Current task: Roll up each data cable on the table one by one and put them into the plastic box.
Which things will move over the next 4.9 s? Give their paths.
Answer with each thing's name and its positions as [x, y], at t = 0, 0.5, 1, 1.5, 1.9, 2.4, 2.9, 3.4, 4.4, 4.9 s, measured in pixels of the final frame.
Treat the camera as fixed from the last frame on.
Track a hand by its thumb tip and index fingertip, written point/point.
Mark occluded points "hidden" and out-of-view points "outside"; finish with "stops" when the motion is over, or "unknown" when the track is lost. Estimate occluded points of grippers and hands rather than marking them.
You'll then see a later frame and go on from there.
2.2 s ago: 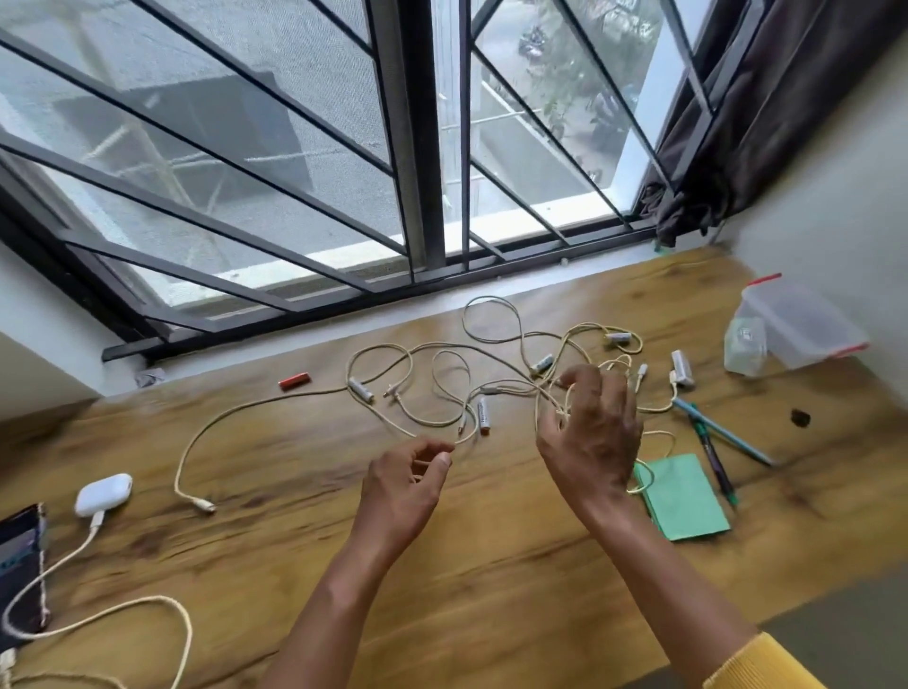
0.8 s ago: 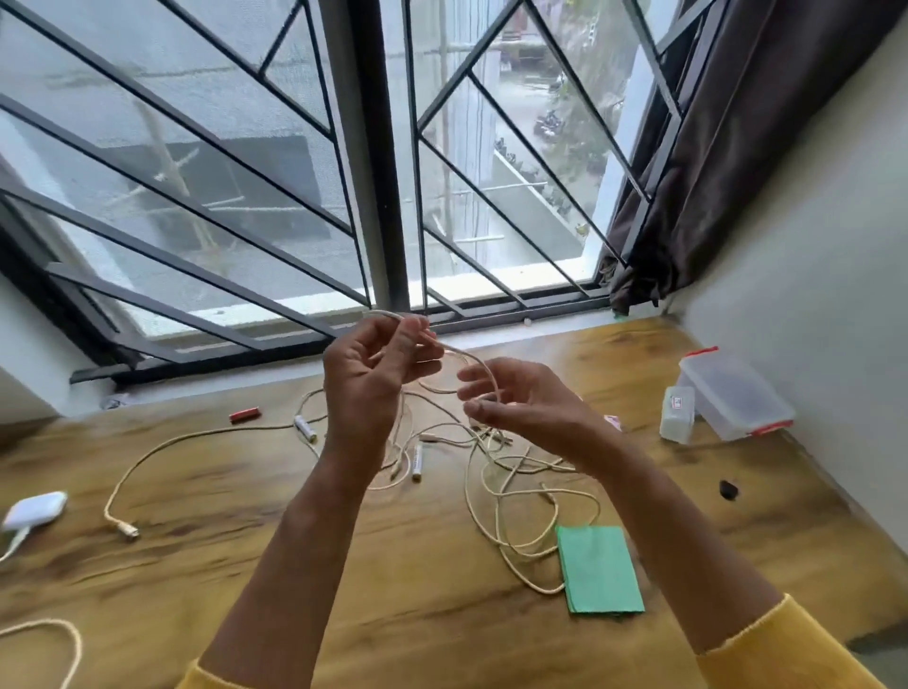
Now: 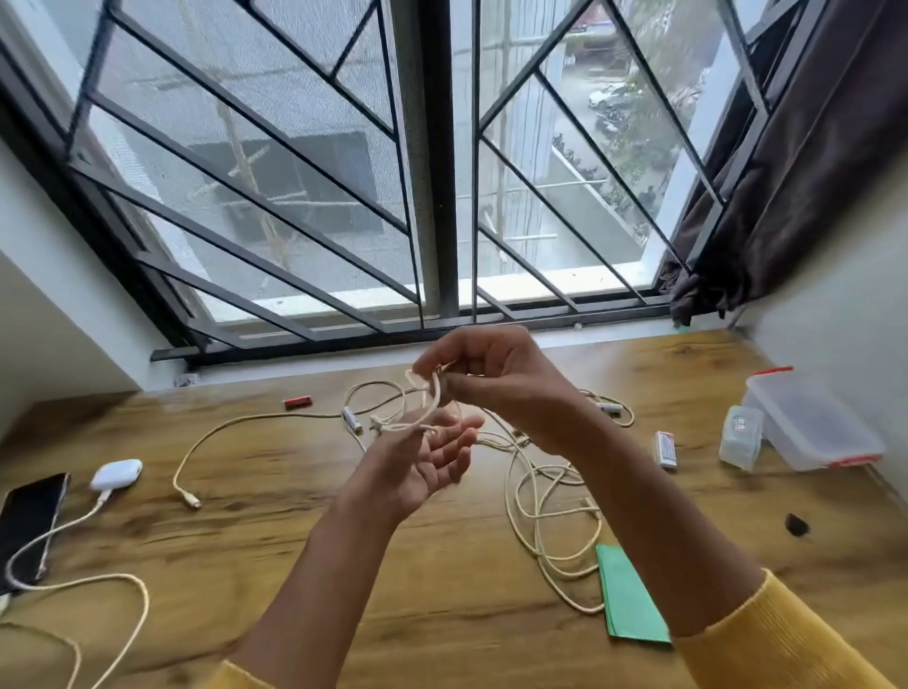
white data cable: [423, 401] [394, 431] [383, 433] [380, 467] [399, 470] [386, 471] [414, 438] [429, 453] [405, 408] [436, 372]
left hand: [459, 425]/[474, 422] [393, 385]/[414, 375] [373, 437]/[392, 458] [343, 478]/[352, 485] [409, 435]/[407, 441] [378, 397]/[382, 405] [401, 423]/[418, 424] [425, 464]/[421, 464] [386, 381]/[402, 382] [429, 414]/[442, 398]
right hand: [438, 385]/[424, 367] [447, 454]/[406, 442] [427, 439]/[418, 412] [436, 459]/[431, 473] [414, 438]/[403, 456] [400, 484]/[394, 504] [445, 352]/[398, 348] [424, 398]/[405, 421] [406, 375]/[380, 414] [445, 333]/[412, 318]

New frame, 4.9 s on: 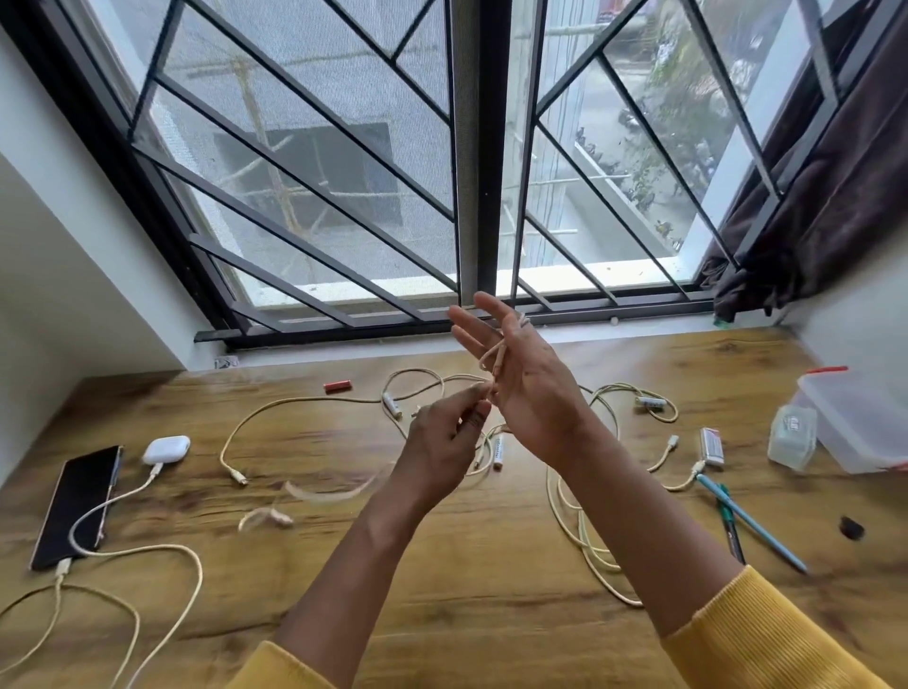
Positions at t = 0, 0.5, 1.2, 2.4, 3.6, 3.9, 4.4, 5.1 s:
white data cable: [494, 358] [479, 374] [464, 371] [471, 381] [481, 340] [475, 336] [461, 374] [467, 385]
left hand: [484, 401]/[495, 385] [467, 398]/[477, 399] [440, 348]/[450, 356] [452, 415]/[455, 400] [447, 379]/[464, 358] [464, 392]/[471, 356] [447, 415]/[456, 407] [430, 366]/[436, 354]
right hand: [508, 318]/[472, 303] [469, 366]/[465, 395] [464, 373]/[472, 407] [451, 383]/[449, 408] [488, 293]/[456, 300] [478, 300]/[446, 296] [449, 380]/[456, 403] [456, 349]/[441, 388]

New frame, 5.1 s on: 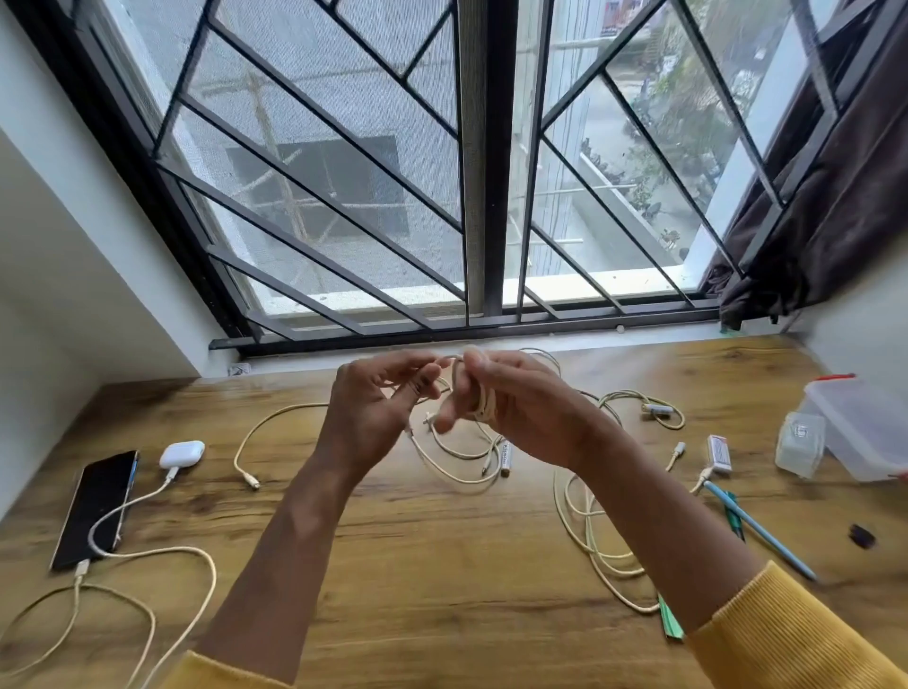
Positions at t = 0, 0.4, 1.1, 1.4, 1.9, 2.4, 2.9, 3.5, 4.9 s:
white data cable: [475, 389] [479, 339] [482, 339] [478, 340] [481, 371] [508, 364] [466, 387] [465, 366] [446, 390]
left hand: [439, 372]/[445, 359] [461, 390]/[481, 373] [454, 380]/[461, 359] [468, 379]/[463, 358] [459, 369]/[445, 355] [504, 424]/[509, 431] [436, 373]/[448, 362] [434, 353]/[457, 334] [437, 339]/[445, 346]
right hand: [465, 354]/[451, 392] [481, 309]/[447, 299] [453, 353]/[459, 363] [461, 355]/[463, 377] [476, 356]/[445, 368] [488, 337]/[476, 341] [458, 352]/[437, 408] [464, 329]/[470, 373] [451, 352]/[404, 389]

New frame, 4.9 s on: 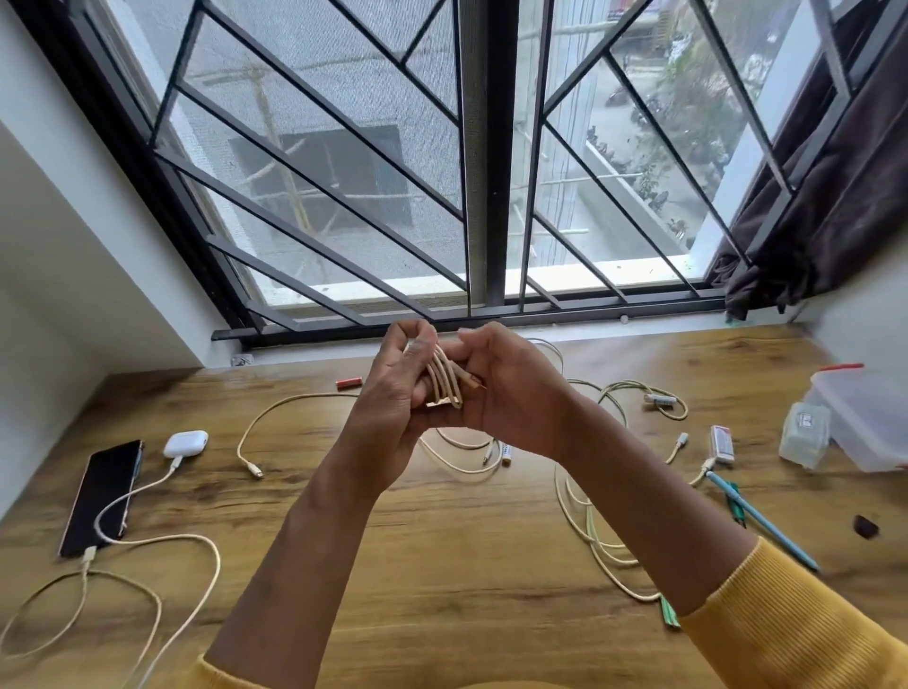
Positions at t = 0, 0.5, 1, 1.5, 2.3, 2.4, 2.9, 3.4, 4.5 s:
white data cable: [444, 379] [437, 386] [434, 385] [427, 379] [405, 375] [412, 373] [450, 373] [446, 379] [422, 352]
left hand: [435, 328]/[444, 335] [440, 333]/[437, 347] [420, 335]/[434, 359] [427, 326]/[450, 353] [370, 313]/[406, 347] [377, 310]/[413, 346] [427, 335]/[453, 361] [412, 340]/[463, 364] [392, 342]/[421, 346]
right hand: [450, 341]/[402, 378] [435, 382]/[408, 379] [434, 392]/[424, 384] [422, 378]/[424, 387] [408, 403]/[415, 377] [410, 393]/[412, 365] [459, 370]/[442, 372] [445, 374]/[453, 359] [423, 369]/[457, 326]

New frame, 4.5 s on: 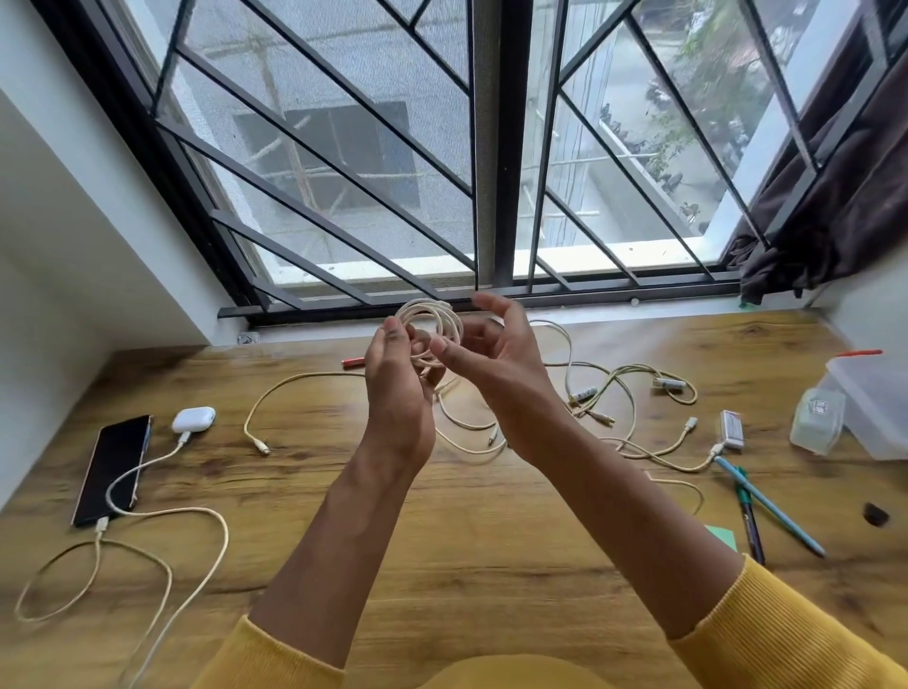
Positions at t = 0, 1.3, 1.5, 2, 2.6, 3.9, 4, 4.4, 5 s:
white data cable: [428, 330] [440, 340] [438, 345] [444, 347] [431, 343] [410, 371] [410, 372] [421, 354] [428, 352]
left hand: [398, 319]/[428, 324] [421, 299]/[441, 345] [419, 311]/[442, 342] [421, 299]/[449, 357] [406, 301]/[409, 346] [387, 306]/[378, 380] [379, 310]/[377, 382] [375, 286]/[404, 347] [391, 290]/[420, 352]
right hand: [430, 347]/[465, 304] [446, 352]/[455, 354] [444, 342]/[452, 349] [445, 340]/[461, 350] [444, 332]/[434, 361] [431, 347]/[427, 347] [426, 354]/[423, 360] [447, 358]/[419, 367] [415, 360]/[422, 347]

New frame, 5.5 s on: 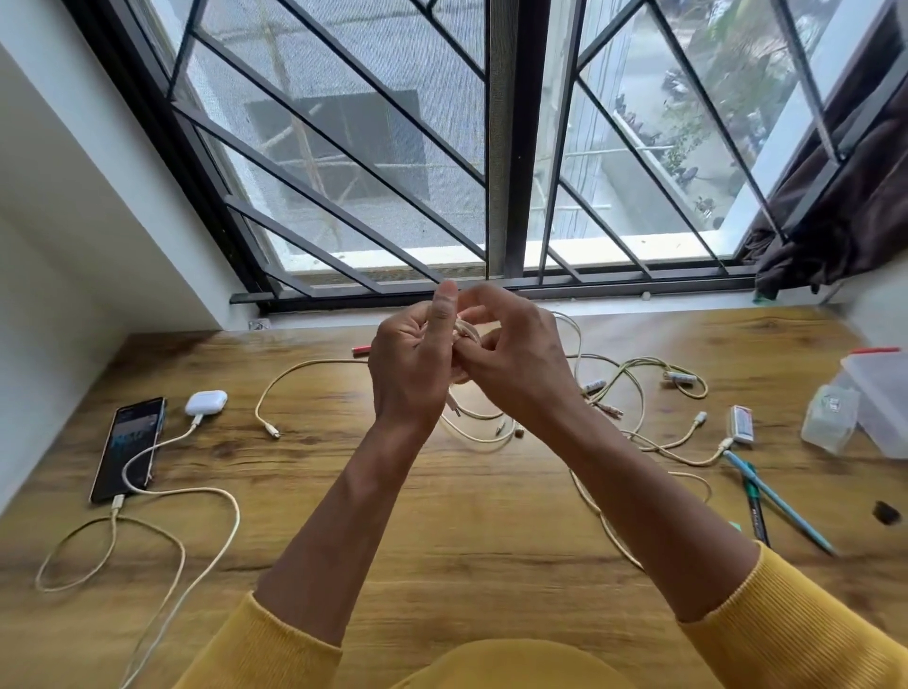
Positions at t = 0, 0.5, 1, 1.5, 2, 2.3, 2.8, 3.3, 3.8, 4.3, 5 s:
white data cable: [461, 341] [455, 336] [442, 328] [431, 321] [425, 305] [426, 286] [446, 295] [449, 301] [465, 311] [466, 301] [455, 311]
left hand: [450, 280]/[470, 334] [435, 286]/[452, 322] [408, 291]/[436, 312] [405, 302]/[426, 320] [391, 294]/[414, 311] [394, 289]/[421, 301] [424, 287]/[444, 309] [439, 300]/[438, 307] [453, 301]/[459, 328] [457, 296]/[465, 323] [451, 309]/[440, 314]
right hand: [456, 334]/[452, 314] [460, 330]/[445, 318] [469, 317]/[474, 267] [432, 355]/[438, 344] [454, 334]/[457, 331] [464, 315]/[465, 317] [469, 314]/[462, 317] [444, 310]/[459, 316] [476, 314]/[481, 332] [474, 319]/[488, 326] [477, 324]/[502, 304]

